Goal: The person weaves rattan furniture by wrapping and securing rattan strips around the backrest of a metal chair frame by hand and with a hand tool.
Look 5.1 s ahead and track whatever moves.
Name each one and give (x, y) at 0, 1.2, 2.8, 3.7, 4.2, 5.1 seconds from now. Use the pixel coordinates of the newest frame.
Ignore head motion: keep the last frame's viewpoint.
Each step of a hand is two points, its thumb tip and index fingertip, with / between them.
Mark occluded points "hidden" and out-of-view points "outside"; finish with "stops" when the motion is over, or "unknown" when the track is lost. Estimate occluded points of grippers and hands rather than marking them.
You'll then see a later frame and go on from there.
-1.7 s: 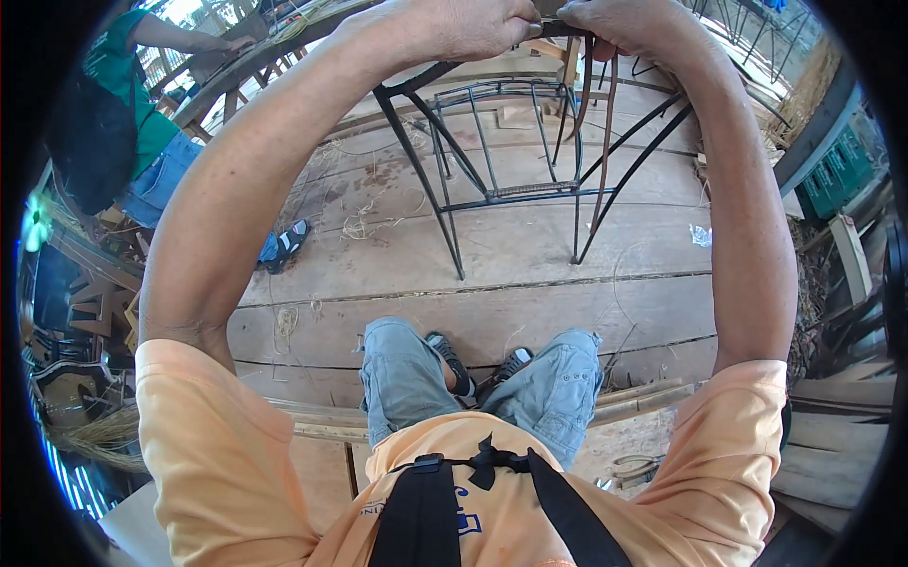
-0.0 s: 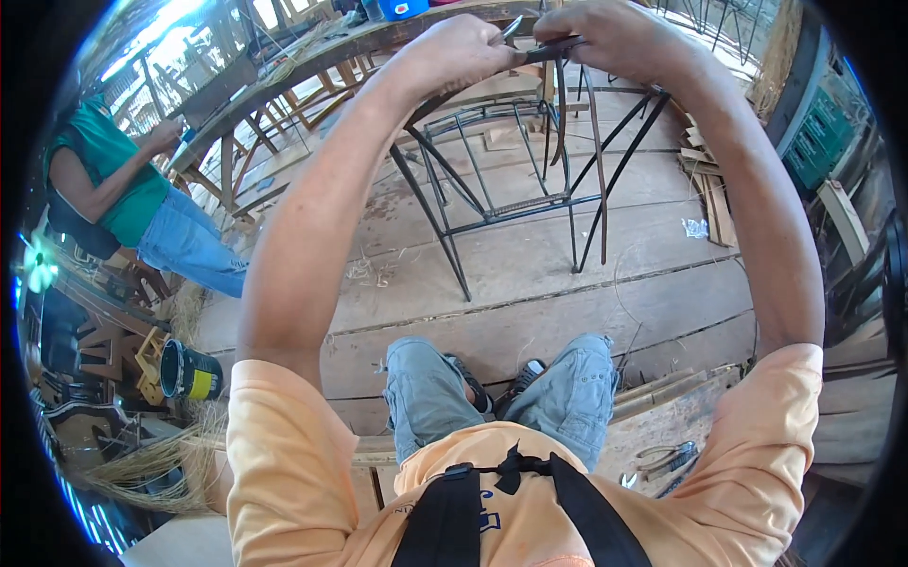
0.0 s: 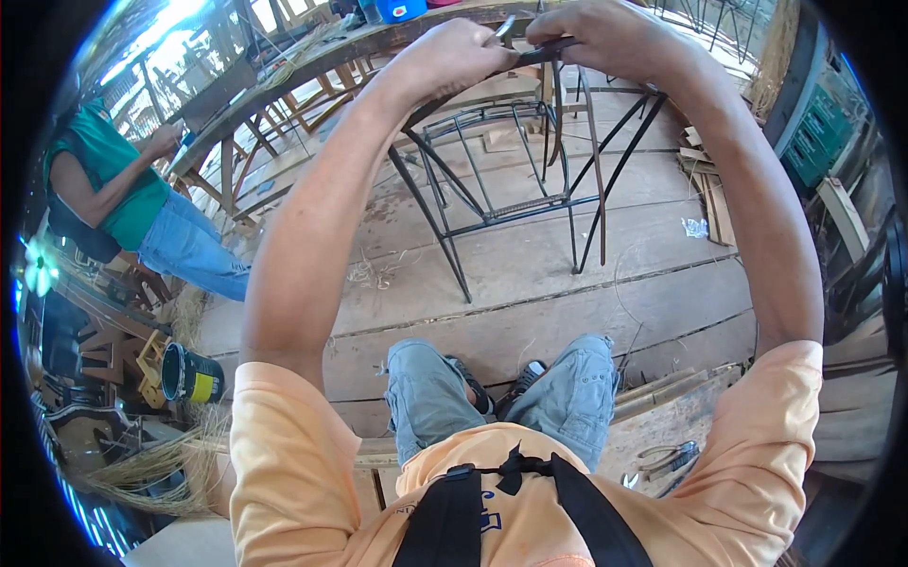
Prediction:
small knife with dark handle: (504, 30) (333, 181) hidden (488, 70) hidden hidden
brown rattan wrapping strip: (536, 55) (437, 105) (519, 17) (543, 36) (527, 31) (537, 42)
left hand: (521, 57)/(477, 71) (349, 147)/(344, 175) (476, 84)/(472, 73) (471, 70)/(466, 71) (471, 76)/(463, 80) (461, 72)/(452, 74)
right hand: (573, 47)/(549, 41) (565, 60)/(571, 54) outside outside outside outside

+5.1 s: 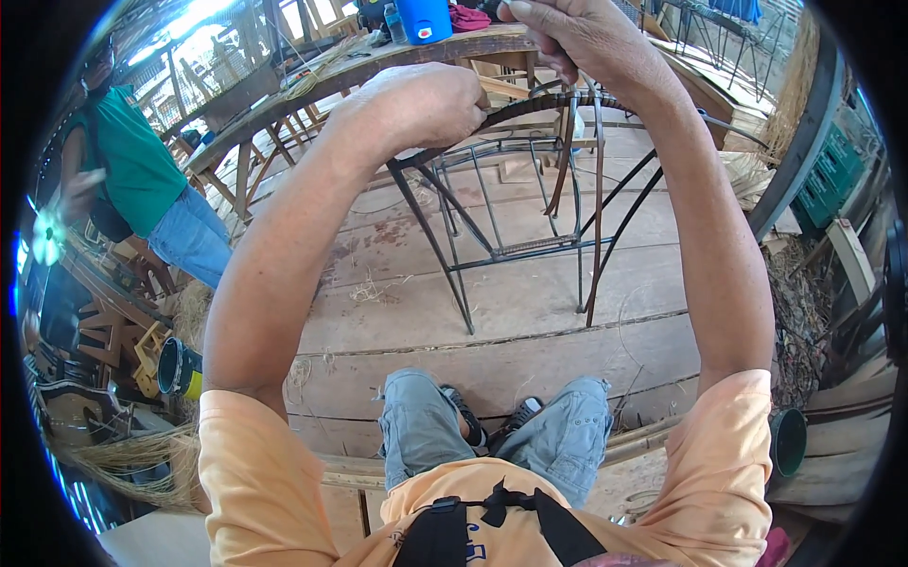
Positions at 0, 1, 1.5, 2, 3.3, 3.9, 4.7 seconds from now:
small knife with dark handle: hidden hidden hidden hidden (503, 113) (487, 101) hidden
brown rattan wrapping strip: (546, 85) (552, 85) (550, 82) (574, 83) (530, 108) (511, 113) (465, 117)
left hand: (469, 111)/(460, 112) (498, 112)/(468, 118) (496, 118)/(486, 110) (481, 116)/(467, 121) (503, 118)/(489, 114) (484, 131)/(466, 114) (410, 120)/(391, 142)
right hand: (516, 1)/(523, 33) (545, 15)/(537, 29) outside (470, 24)/(475, 22) (541, 96)/(564, 105) (529, 95)/(540, 85) (540, 106)/(539, 100)

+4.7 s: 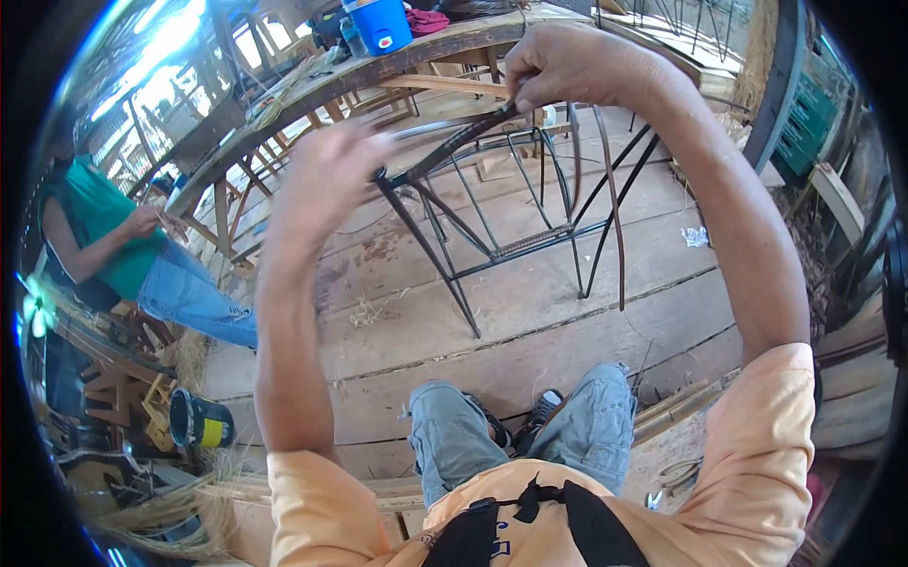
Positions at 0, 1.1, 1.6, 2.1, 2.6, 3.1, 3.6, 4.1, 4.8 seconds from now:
small knife with dark handle: hidden (448, 111) (421, 124) (399, 134) (400, 131) (422, 140) (419, 147) (420, 152) (508, 424)
brown rattan wrapping strip: (443, 125) (468, 122) (496, 108) (536, 58) stops
left hand: (388, 137)/(369, 163) (464, 118)/(435, 131) (456, 116)/(436, 152) (436, 126)/(418, 157) (435, 121)/(421, 150) (450, 127)/(435, 156) (449, 133)/(429, 162) (433, 157)/(426, 157) (511, 416)/(520, 424)
right hand: (521, 103)/(518, 96) (521, 111)/(514, 106) (553, 56)/(543, 39) (612, 100)/(608, 89) (607, 93)/(600, 83) (620, 88)/(612, 88) (630, 90)/(619, 86) (629, 89)/(624, 82) (408, 194)/(385, 177)

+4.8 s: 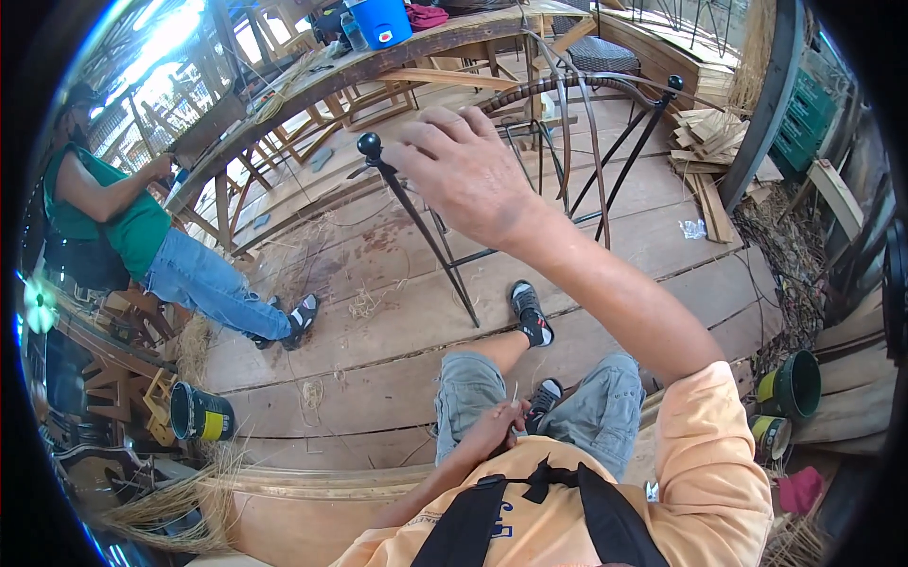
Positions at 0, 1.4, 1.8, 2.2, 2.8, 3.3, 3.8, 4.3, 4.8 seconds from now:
small knife with dark handle: (512, 408) (497, 318) (503, 236) (517, 197) (526, 170) (534, 122) (444, 127) (414, 102) (445, 67)
brown rattan wrapping strip: (539, 50) (539, 50) (522, 68) (535, 64) (531, 71) (540, 64) (482, 105) (466, 106) (460, 101)
left hand: (515, 400)/(524, 408) (497, 322)/(501, 320) (513, 187)/(522, 200) (517, 140)/(533, 133) (527, 109)/(532, 101) (542, 129)/(542, 143) (452, 145)/(464, 134) (425, 111)/(433, 93) (447, 81)/(446, 78)
right hand: (421, 173)/(400, 156) (422, 121)/(411, 112) (519, 47)/(523, 50) (521, 53)/(527, 48) (524, 50)/(542, 57) (541, 44)/(540, 41) (505, 91)/(521, 73) (511, 91)/(531, 74) (499, 78)/(512, 67)

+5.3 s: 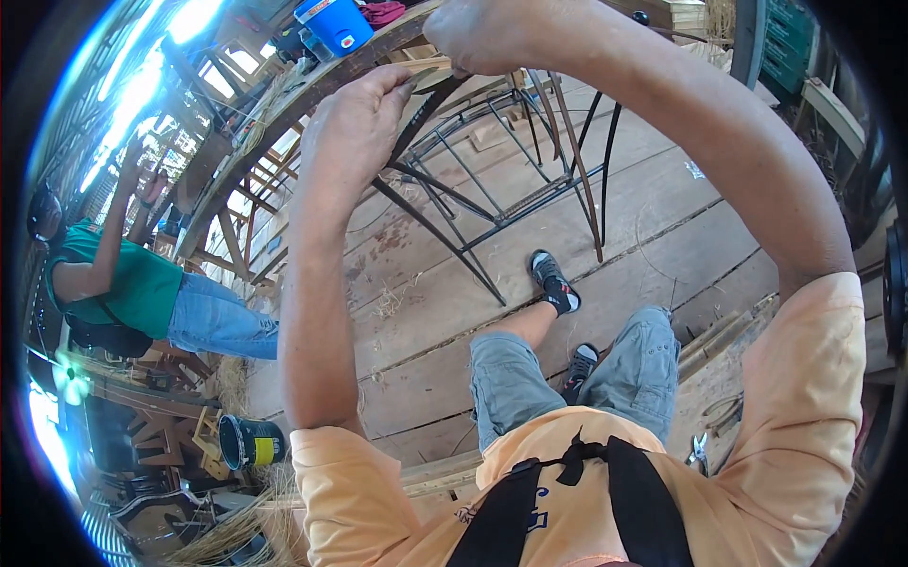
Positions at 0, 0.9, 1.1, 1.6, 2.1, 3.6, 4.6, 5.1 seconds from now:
small knife with dark handle: (418, 82) (442, 78) (438, 77) (434, 78) hidden hidden hidden hidden
brown rattan wrapping strip: (433, 71) (449, 33) (449, 37) (470, 65) hidden hidden (457, 79) (466, 71)
left hand: (399, 88)/(398, 77) (437, 80)/(439, 78) (420, 77)/(416, 75) (419, 83)/(419, 84) (406, 77)/(408, 79) (421, 59)/(391, 68) (446, 73)/(440, 84) (451, 75)/(461, 61)
right hand: (474, 40)/(474, 39) (481, 28)/(473, 40) (486, 34)/(480, 43) (486, 37)/(476, 40) (479, 31)/(474, 32) (490, 25)/(490, 31) (464, 41)/(500, 48) (505, 46)/(534, 54)

